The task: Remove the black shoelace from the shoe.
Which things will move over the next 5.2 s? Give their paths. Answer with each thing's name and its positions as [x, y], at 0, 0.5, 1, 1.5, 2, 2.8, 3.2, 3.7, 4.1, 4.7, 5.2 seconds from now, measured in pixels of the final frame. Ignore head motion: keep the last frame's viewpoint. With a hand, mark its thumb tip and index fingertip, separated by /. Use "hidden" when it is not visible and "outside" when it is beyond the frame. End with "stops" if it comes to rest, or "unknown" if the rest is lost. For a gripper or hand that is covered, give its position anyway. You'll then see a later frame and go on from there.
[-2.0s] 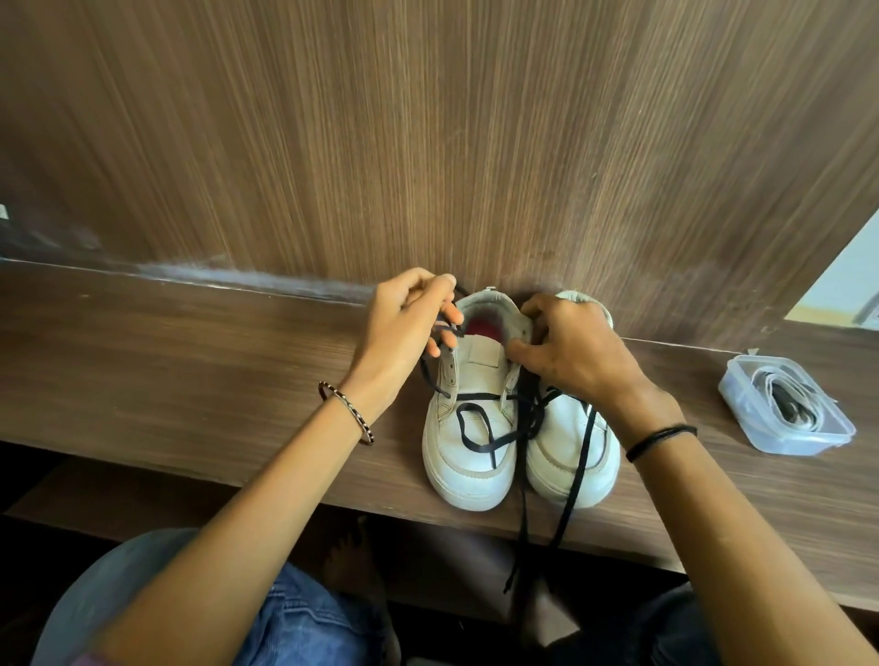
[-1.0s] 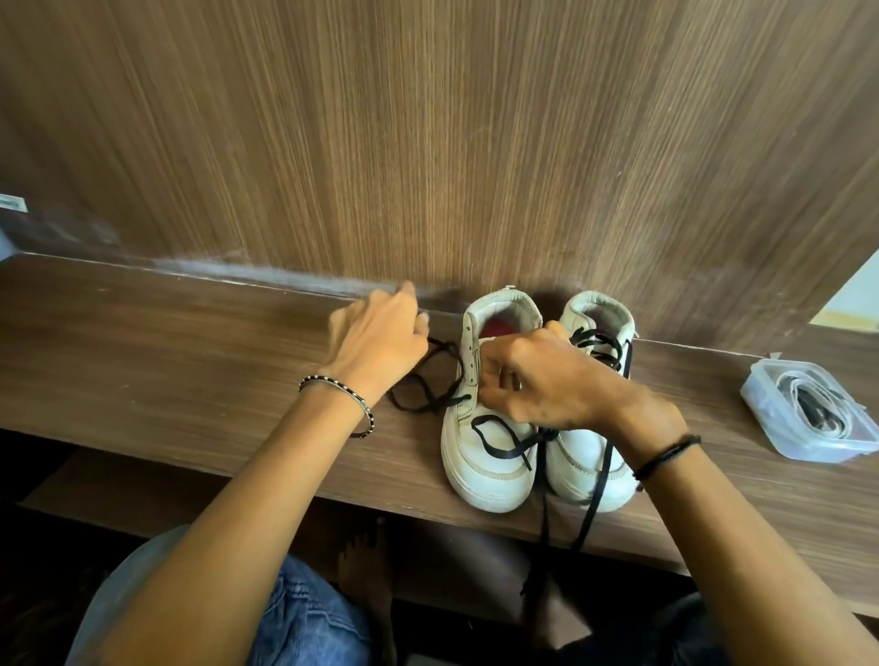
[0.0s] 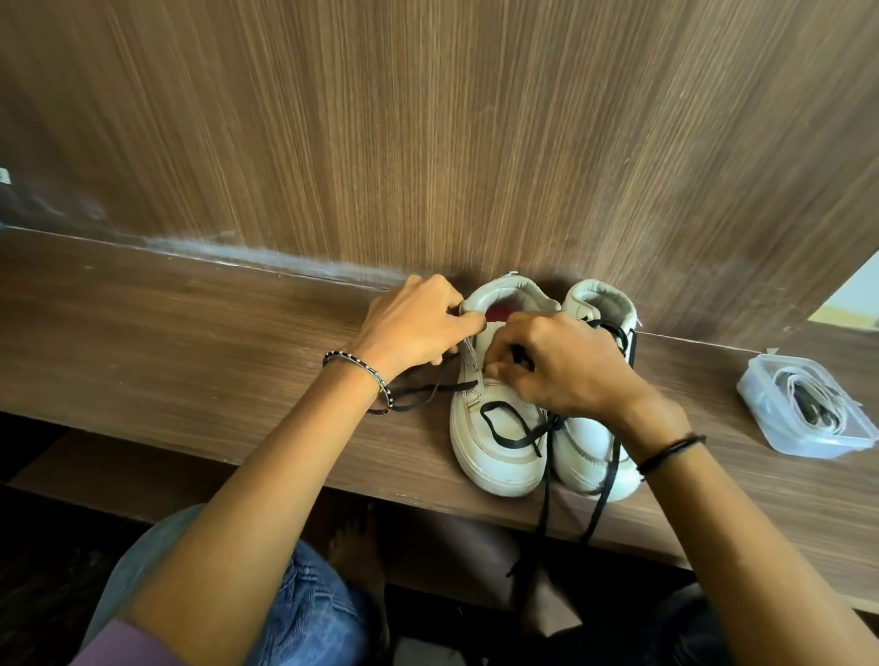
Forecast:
black shoelace: [488, 405] [525, 373] [503, 402] [545, 360] [521, 400] [521, 369] [510, 397] [551, 333] [537, 377] [533, 394] [562, 358]
left hand: [476, 312]/[459, 336] [481, 311]/[463, 339] [479, 313]/[459, 340] [481, 314]/[464, 339] [480, 312]/[463, 336] [481, 311]/[460, 337] [481, 313]/[460, 337] [480, 316]/[463, 339] [484, 314]/[462, 335] [483, 316]/[464, 339] [528, 365]/[524, 358]
right hand: [491, 364]/[489, 364] [539, 285]/[532, 292] [488, 374]/[481, 371] [588, 261]/[574, 262] [481, 390]/[475, 373] [503, 356]/[487, 348] [492, 349]/[499, 337] [598, 254]/[597, 255] [513, 279]/[515, 282] [523, 304]/[532, 303] [570, 244]/[566, 274]

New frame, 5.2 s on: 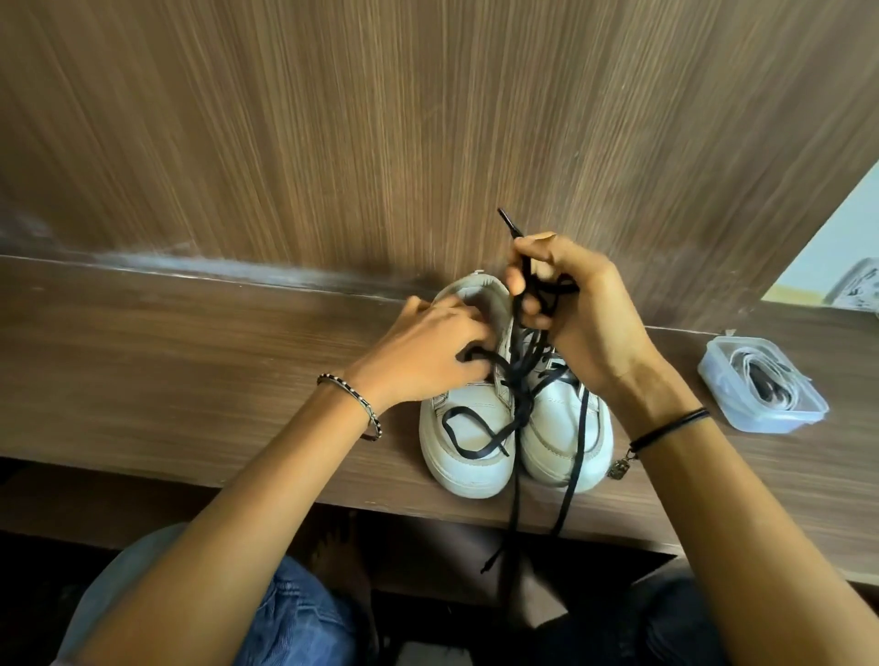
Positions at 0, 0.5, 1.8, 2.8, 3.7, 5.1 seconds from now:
black shoelace: [522, 354] [465, 402] [411, 350] [427, 335] [436, 336] [442, 371]
white sneaker with red insole: [468, 390] [459, 384] [447, 371] stops
left hand: [492, 363]/[488, 356] [479, 318]/[491, 313] [409, 250]/[423, 254] [412, 245]/[420, 254] [435, 268]/[426, 274] [449, 362]/[463, 360]
right hand: [520, 241]/[516, 271] [490, 316]/[492, 301] [496, 320]/[495, 301] [496, 323]/[495, 305] [496, 323]/[495, 307] [502, 357]/[511, 377]

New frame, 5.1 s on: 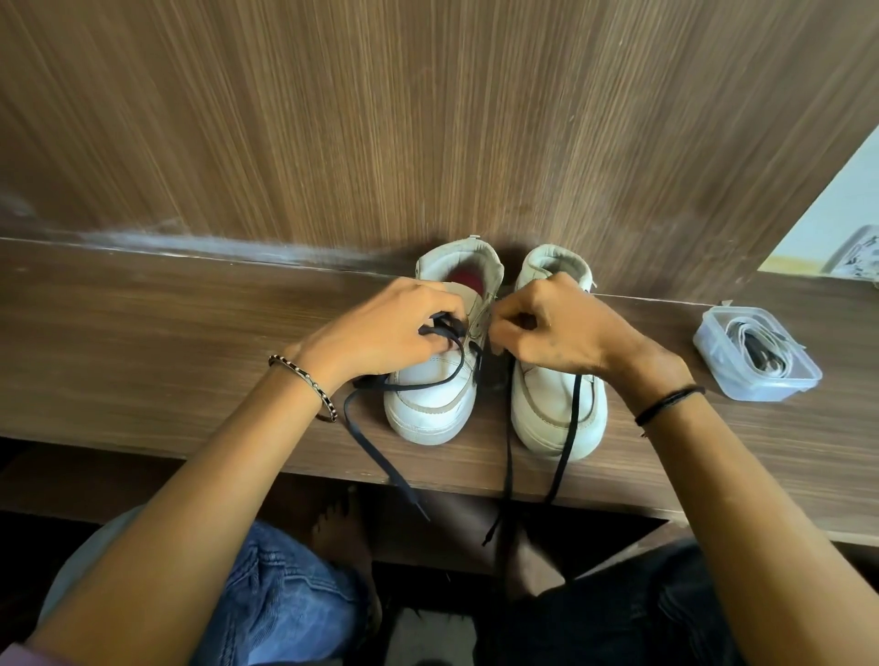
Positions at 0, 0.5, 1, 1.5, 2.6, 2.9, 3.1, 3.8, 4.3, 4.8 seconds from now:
black shoelace: [437, 343] [407, 308] [426, 342] [425, 349] [320, 351] [316, 333] [297, 315] [286, 316] stops
black shoelace: [574, 405] [574, 405] [574, 405] [574, 405] [574, 405] [574, 405] [574, 405] [574, 405] [574, 405] [578, 338]
left hand: [444, 335]/[458, 334] [397, 240]/[402, 245] [462, 337]/[467, 329] [459, 320]/[431, 321] [294, 327]/[302, 327] [280, 304]/[304, 290] [261, 311]/[296, 266] [366, 265]/[382, 264] [513, 266]/[516, 265] [545, 272]/[557, 275]
right hand: [497, 329]/[507, 350] [470, 306]/[481, 316] [471, 307]/[481, 317] [472, 306]/[476, 315] [326, 357]/[334, 329] [306, 351]/[317, 332] [300, 324]/[306, 316] [390, 290]/[385, 285] [534, 278]/[532, 273] [564, 304]/[553, 295]

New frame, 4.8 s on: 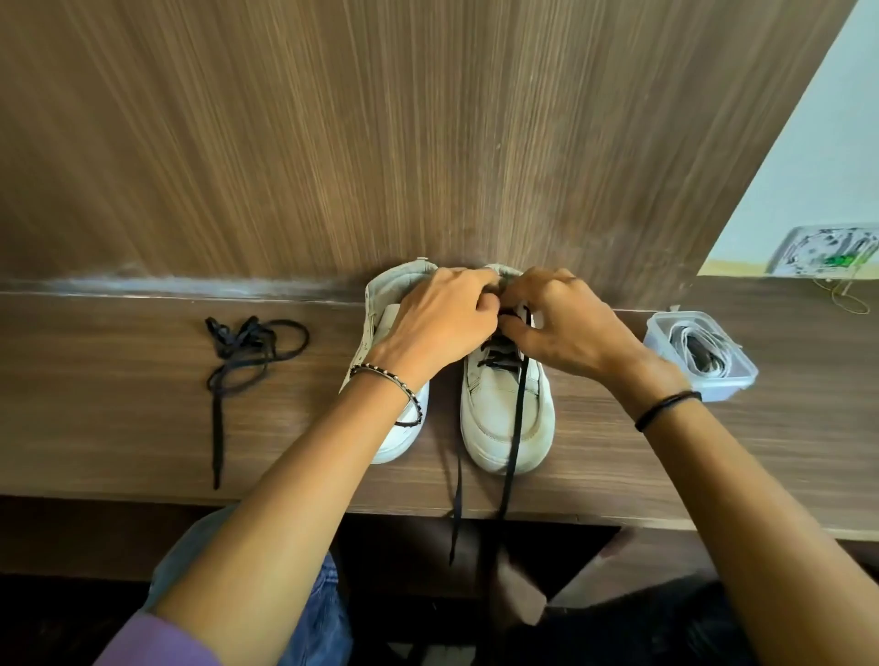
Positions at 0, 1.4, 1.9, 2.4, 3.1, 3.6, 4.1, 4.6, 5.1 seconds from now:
black shoelace: [505, 352] [507, 333] [513, 328] [516, 319] [507, 336] stops
left hand: [483, 290]/[497, 292] [482, 278]/[488, 284] [481, 279]/[487, 289] [483, 281]/[484, 293] [484, 281]/[492, 288] [490, 290]/[491, 293] [498, 279]/[501, 286] [526, 285]/[525, 278] [478, 240]/[494, 248]
right hand: [505, 319]/[496, 311] [489, 306]/[504, 299] [540, 267]/[569, 262] [604, 217]/[524, 258] [493, 293]/[496, 278] [539, 285]/[537, 301] [519, 277]/[541, 305] [524, 273]/[539, 298] [524, 271]/[535, 299]

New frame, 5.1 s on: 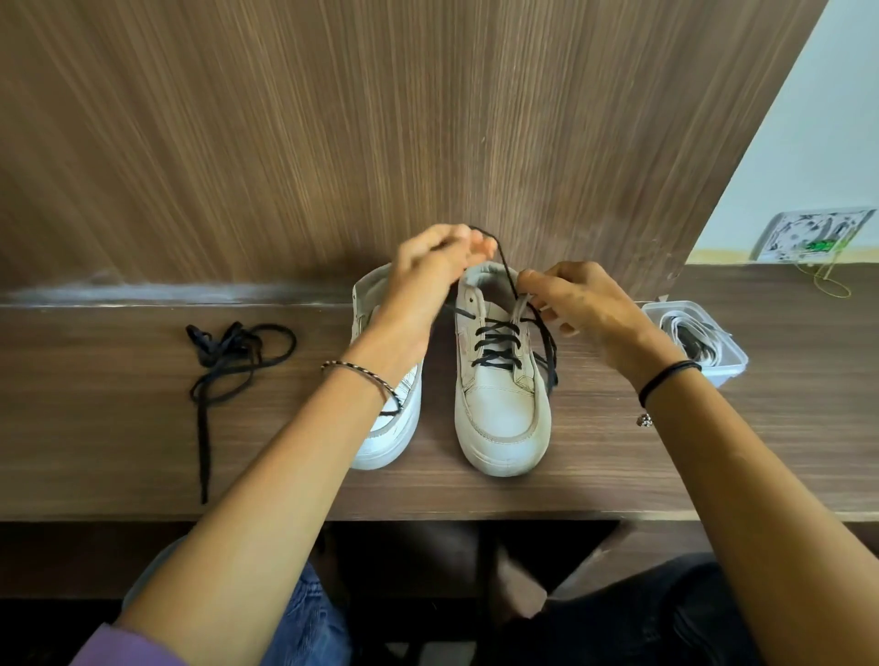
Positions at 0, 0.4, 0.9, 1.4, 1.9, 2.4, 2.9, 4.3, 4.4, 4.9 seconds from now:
black shoelace: [500, 338] [503, 345] [498, 337] [497, 340] [494, 347] [494, 346] [501, 330] [493, 338] [496, 335] [518, 325]
left hand: [465, 237]/[482, 245] [517, 314]/[514, 296] [471, 247]/[483, 254] [476, 278]/[458, 302] [455, 249]/[463, 279] [483, 276]/[476, 272] [479, 275]/[472, 279] stops
right hand: [513, 268]/[525, 295] [517, 270]/[527, 295] [517, 267]/[527, 297] [507, 277]/[525, 289] [489, 331]/[498, 343] [478, 298]/[492, 323] [536, 212]/[558, 256] [483, 290]/[488, 281] [505, 257]/[512, 251] [599, 251]/[610, 237]

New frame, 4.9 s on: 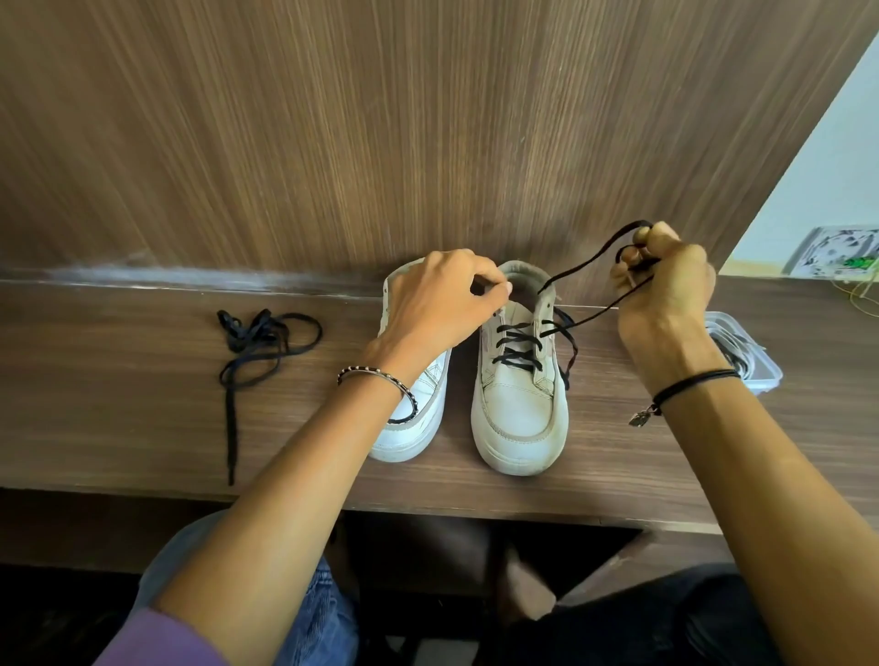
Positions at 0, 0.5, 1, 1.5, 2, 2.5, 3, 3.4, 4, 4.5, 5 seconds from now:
black shoelace: [547, 327] [553, 338] [545, 353] [533, 349] [527, 344] [526, 349] [524, 346] [530, 347] [519, 345] stops
left hand: [506, 274]/[504, 278] [533, 314]/[526, 320] [527, 313]/[514, 322] [528, 281]/[515, 300] [525, 310]/[511, 299] [523, 282]/[526, 289] [503, 270]/[500, 284] [524, 321]/[518, 327] [478, 241]/[485, 250] [496, 289]/[512, 276] [498, 285]/[503, 289]
right hand: [634, 257]/[649, 243] [644, 184]/[635, 263] [533, 274]/[557, 291] [538, 275]/[555, 305] [535, 275]/[556, 300] [538, 274]/[557, 302] [534, 275]/[557, 301] [538, 276]/[557, 298] [541, 273]/[556, 295] [530, 288]/[532, 283] [517, 312]/[520, 321]

